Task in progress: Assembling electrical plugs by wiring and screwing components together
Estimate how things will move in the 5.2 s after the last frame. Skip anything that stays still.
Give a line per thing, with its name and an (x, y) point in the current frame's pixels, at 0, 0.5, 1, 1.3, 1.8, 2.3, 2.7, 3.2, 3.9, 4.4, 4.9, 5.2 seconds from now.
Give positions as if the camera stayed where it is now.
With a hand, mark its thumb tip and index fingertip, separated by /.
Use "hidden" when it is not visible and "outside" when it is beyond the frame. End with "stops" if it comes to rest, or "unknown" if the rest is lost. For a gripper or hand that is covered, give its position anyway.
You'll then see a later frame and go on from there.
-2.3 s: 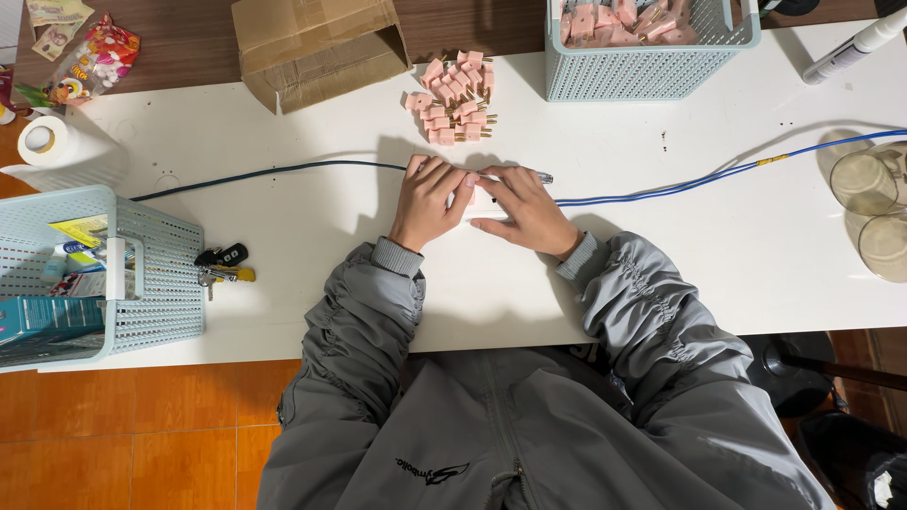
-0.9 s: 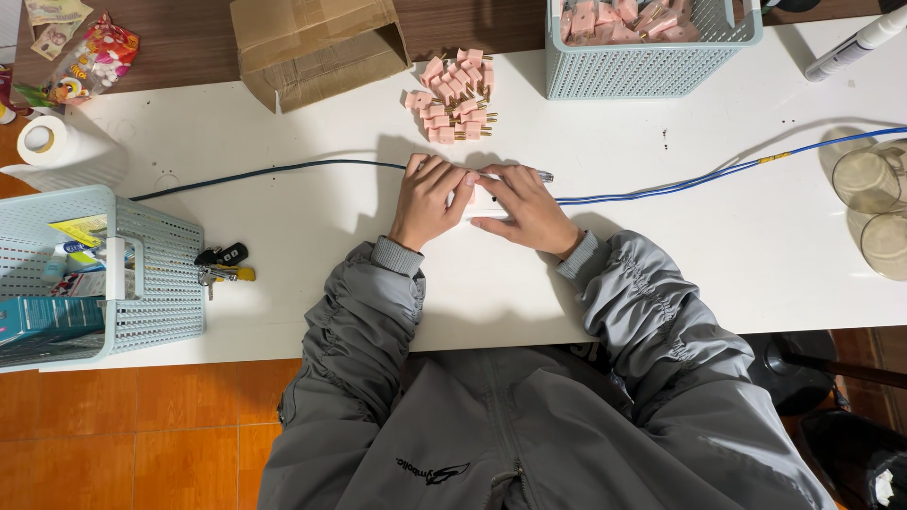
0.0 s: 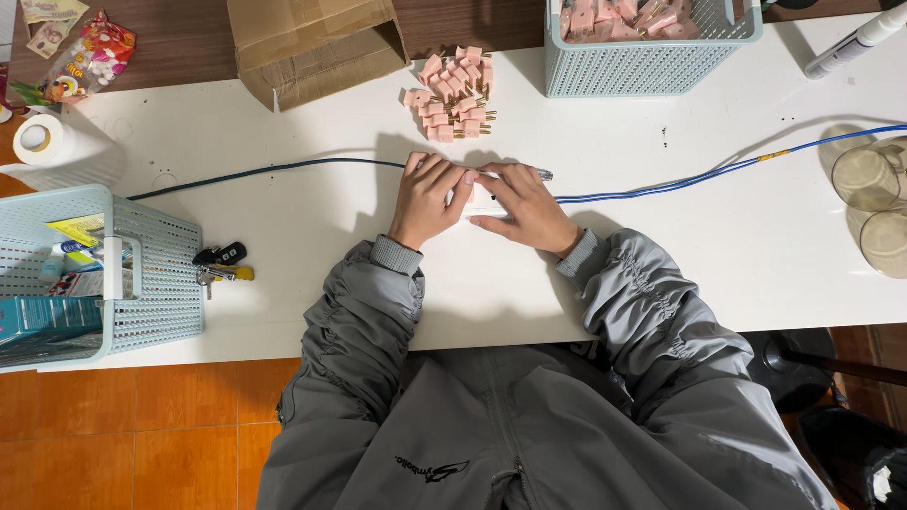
left hand: (472, 175)/(471, 178) (472, 175)/(472, 177) (471, 173)/(471, 178) (471, 174)/(471, 178) (471, 174)/(471, 178) (473, 175)/(471, 177) (472, 175)/(471, 179) (471, 175)/(471, 179) (471, 174)/(471, 178) (472, 175)/(471, 179) (733, 422)/(711, 418) (686, 373)/(704, 399)

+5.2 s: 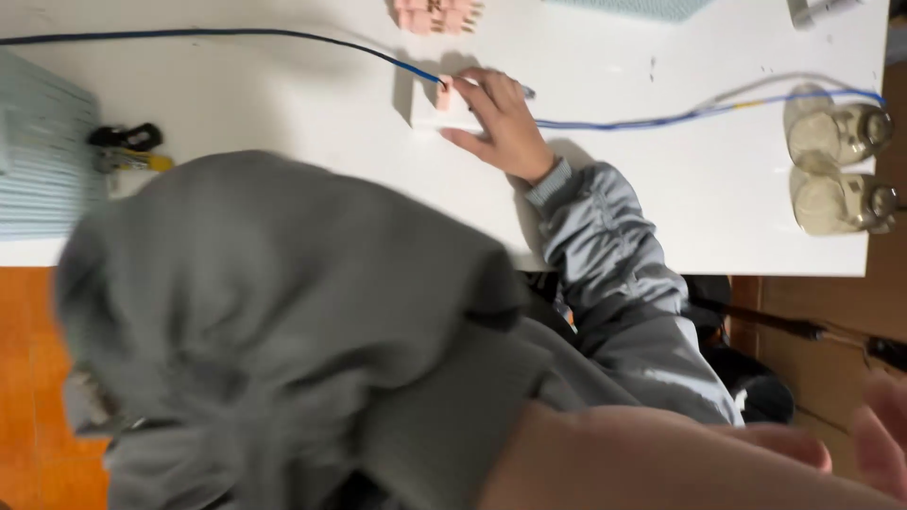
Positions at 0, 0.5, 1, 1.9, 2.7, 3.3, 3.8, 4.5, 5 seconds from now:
left hand: (707, 294)/(713, 322) (740, 175)/(818, 237) (679, 60)/(859, 133) (493, 38)/(513, 12) (499, 305)/(473, 317) (369, 246)/(390, 260) (395, 314)/(399, 290) (443, 122)/(429, 65) (444, 48)/(428, 65)

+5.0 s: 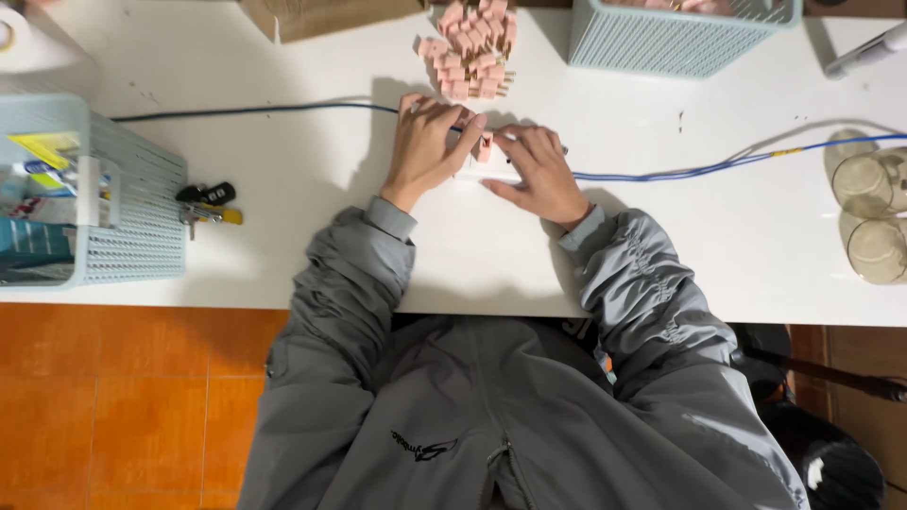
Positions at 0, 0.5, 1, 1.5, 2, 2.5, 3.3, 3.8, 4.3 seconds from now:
left hand: (482, 119)/(467, 132) (465, 122)/(470, 132) stops

